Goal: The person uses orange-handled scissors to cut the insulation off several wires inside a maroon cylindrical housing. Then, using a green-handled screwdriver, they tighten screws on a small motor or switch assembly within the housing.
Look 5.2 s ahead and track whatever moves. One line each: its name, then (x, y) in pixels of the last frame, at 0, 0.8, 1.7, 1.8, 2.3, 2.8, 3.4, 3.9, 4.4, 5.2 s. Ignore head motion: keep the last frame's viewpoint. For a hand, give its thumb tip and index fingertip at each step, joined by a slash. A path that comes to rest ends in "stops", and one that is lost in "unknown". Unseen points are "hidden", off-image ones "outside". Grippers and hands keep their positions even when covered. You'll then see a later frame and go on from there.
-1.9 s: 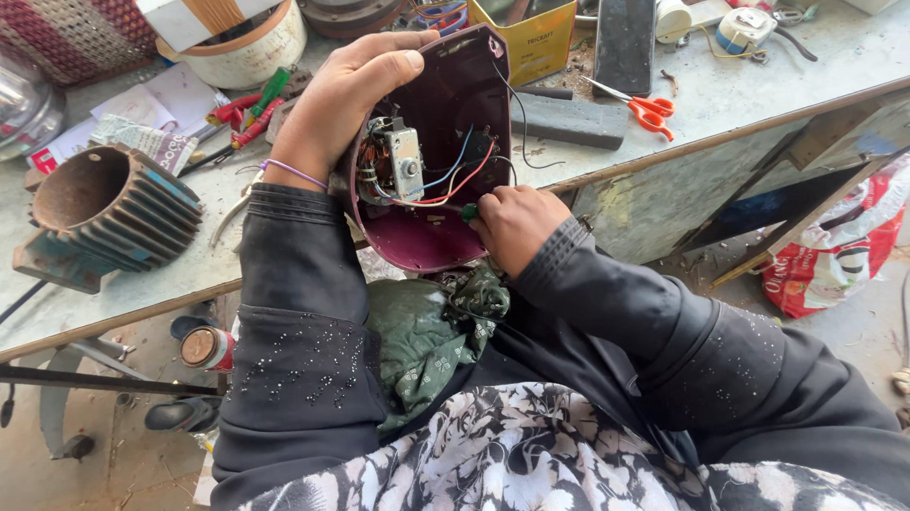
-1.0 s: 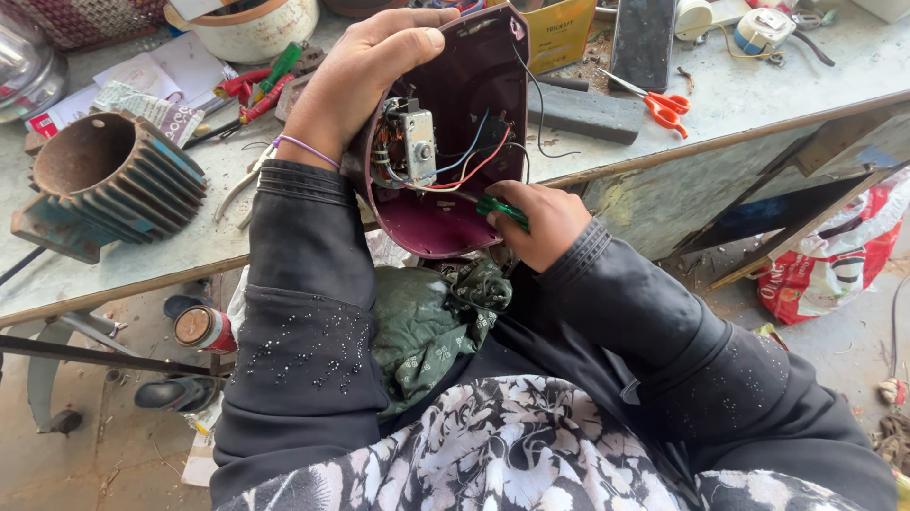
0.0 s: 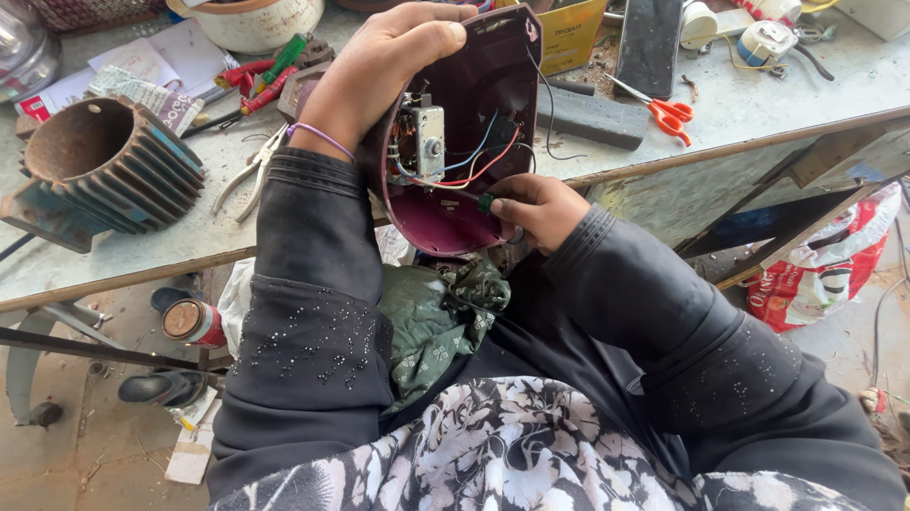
maroon mixer housing with motor: (448, 131) (441, 133) (435, 129) (435, 132) (431, 129) (426, 140) (432, 128) (441, 127) (436, 124) (432, 129)
green-handled screwdriver: (482, 202) (475, 200) (475, 196) (479, 198) (467, 202) (482, 183) (479, 196) (487, 196) (483, 193) (484, 206)
left hand: (449, 39)/(472, 18) (453, 36)/(475, 16) (454, 28)/(464, 14) (452, 26)/(462, 12) (443, 26)/(454, 14) (428, 45)/outside (442, 18)/(445, 18) (439, 18)/(453, 18) (433, 18)/(449, 28) (432, 19)/(449, 10)
right hand: (498, 207)/(492, 201) (482, 216)/(474, 183) (498, 215)/(493, 189) (493, 216)/(504, 197) (486, 220)/(475, 193) (528, 184)/(544, 169) (525, 191)/(531, 191) (524, 217)/(535, 188) (531, 211)/(542, 186) (518, 222)/(527, 201)

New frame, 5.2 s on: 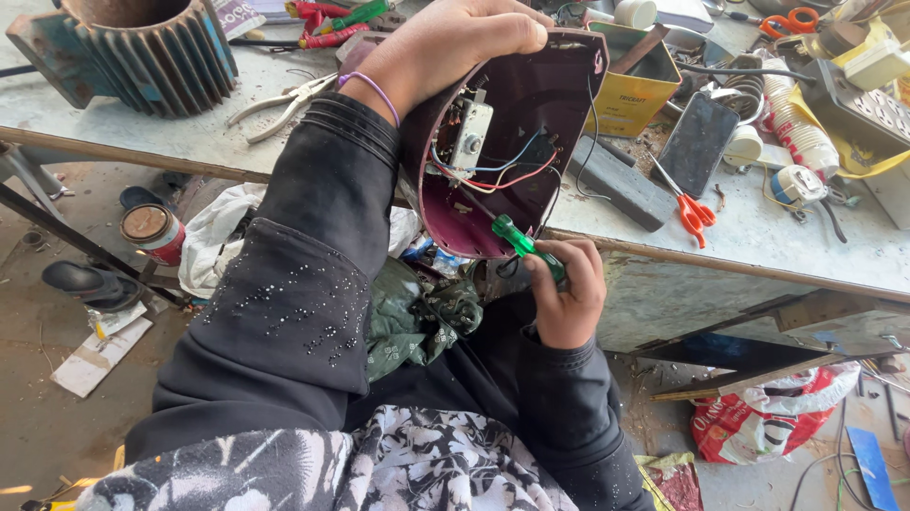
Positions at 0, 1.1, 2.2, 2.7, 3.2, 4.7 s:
right hand: (529, 255)/(546, 238) (527, 251)/(537, 234) (530, 249)/(533, 224) (514, 254)/(523, 233) (518, 245)/(539, 243) (538, 253)/(542, 232)

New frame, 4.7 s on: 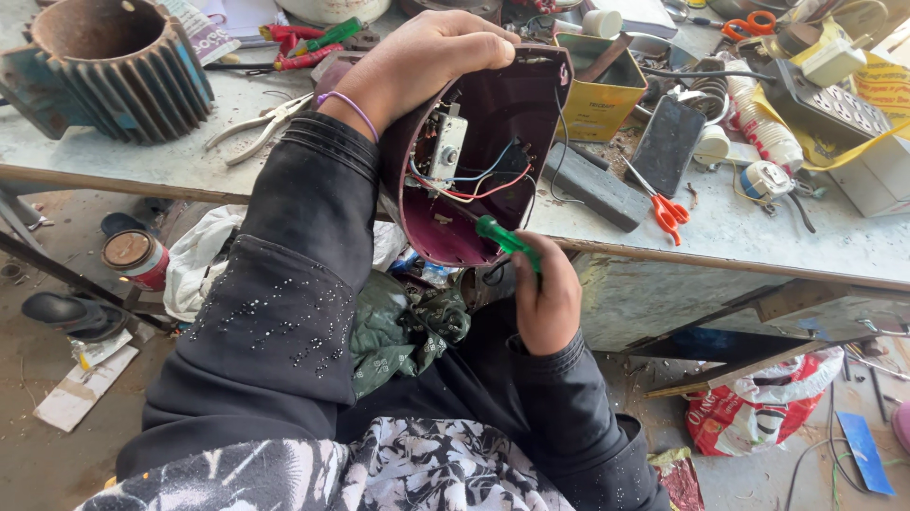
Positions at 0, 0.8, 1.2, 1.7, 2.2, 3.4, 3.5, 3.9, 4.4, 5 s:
right hand: (521, 253)/(524, 232) (513, 258)/(514, 242) (512, 247)/(524, 235) (500, 249)/(512, 234) (493, 255)/(509, 231) (493, 253)/(503, 224) (491, 249)/(506, 227) (492, 251)/(507, 228) (489, 246)/(505, 231) (491, 255)/(492, 219)

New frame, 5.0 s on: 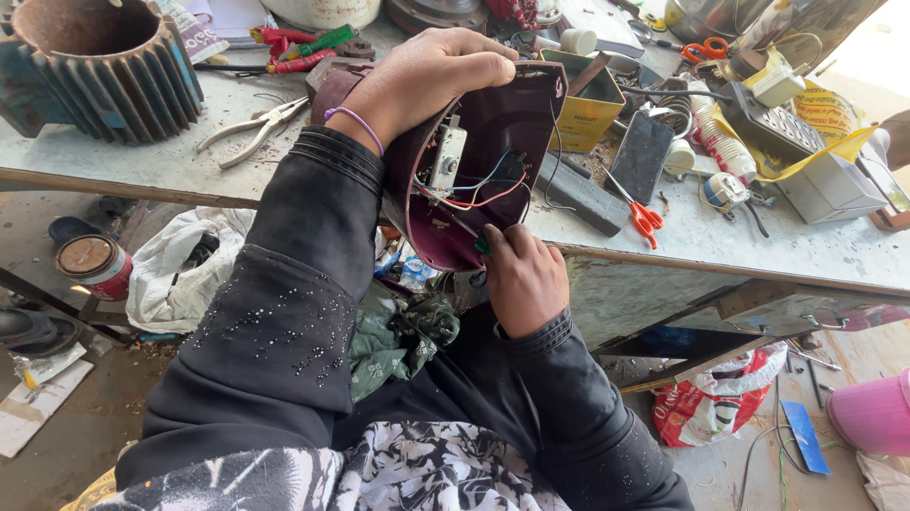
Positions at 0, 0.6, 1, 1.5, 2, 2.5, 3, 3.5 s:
maroon mixer housing with motor: (461, 155) (464, 154) (459, 152) (461, 152) (462, 157) (455, 181) (438, 168) (444, 186)
green-handled screwdriver: (481, 243) (463, 241) (447, 224) (446, 225) (502, 266) (477, 303) (534, 285) (528, 261)
left hand: (504, 73)/(509, 59) (504, 73)/(510, 59) (503, 72)/(511, 58) (502, 74)/(513, 59) (498, 79)/(510, 63) (459, 126)/(477, 92) (435, 170)/(440, 112) (386, 226)/(361, 155)
right hand: (485, 258)/(487, 224) (482, 257)/(463, 222) (450, 234)/(431, 210) (448, 235)/(429, 208) (509, 280)/(489, 244) (497, 312)/(465, 272) (512, 297)/(529, 267) (525, 307)/(534, 266)

